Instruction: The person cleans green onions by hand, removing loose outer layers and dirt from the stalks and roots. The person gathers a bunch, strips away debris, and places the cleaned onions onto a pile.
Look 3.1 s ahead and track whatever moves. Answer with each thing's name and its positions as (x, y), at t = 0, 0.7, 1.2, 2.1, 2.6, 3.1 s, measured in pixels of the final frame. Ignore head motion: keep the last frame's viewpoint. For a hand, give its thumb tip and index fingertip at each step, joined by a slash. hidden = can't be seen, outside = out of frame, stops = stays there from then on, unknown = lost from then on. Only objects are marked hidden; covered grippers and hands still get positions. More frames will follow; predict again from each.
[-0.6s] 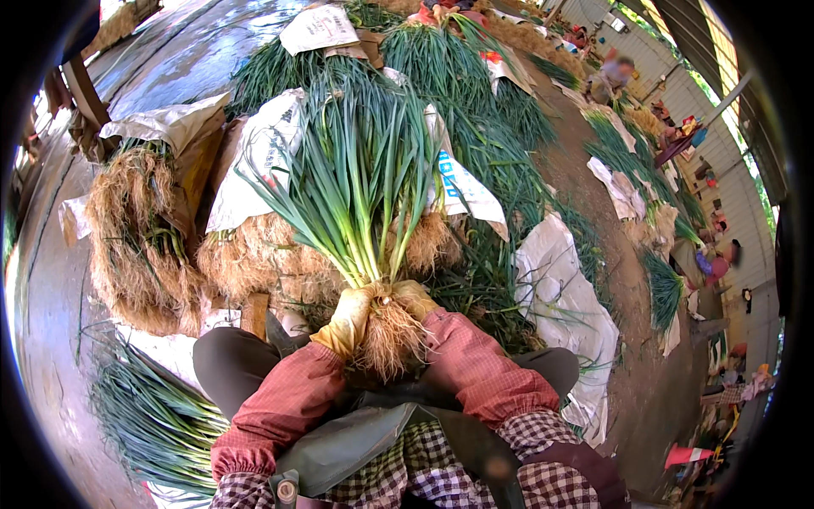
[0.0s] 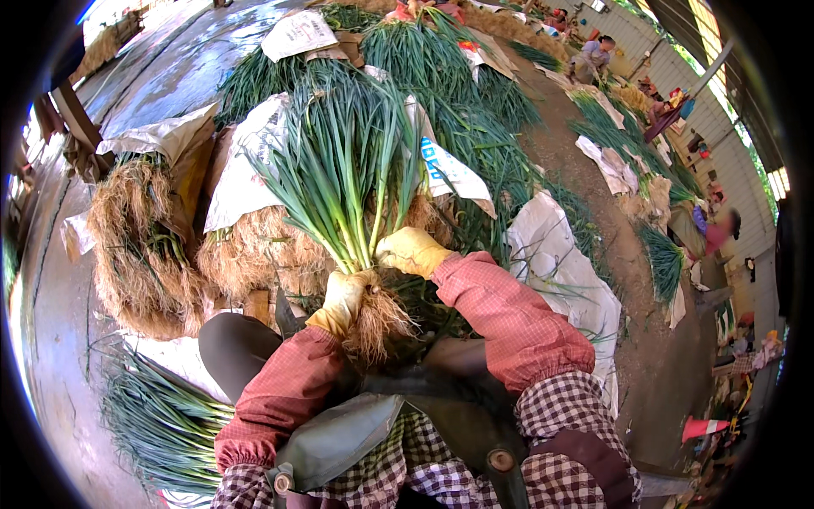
bunch of green onions: (346, 210) (339, 211) (332, 207) (343, 212) (343, 210) (350, 226)
left hand: (371, 275)/(372, 276) (362, 271)/(367, 266) (361, 279)/(366, 274) (379, 286)/(380, 276) (366, 278)/(370, 276) (391, 324)/(395, 311)
right hand: (384, 263)/(376, 254) (486, 283)/(495, 272) (388, 215)/(389, 216) (412, 213)/(409, 206) (411, 328)/(412, 323) (418, 142)/(427, 126)

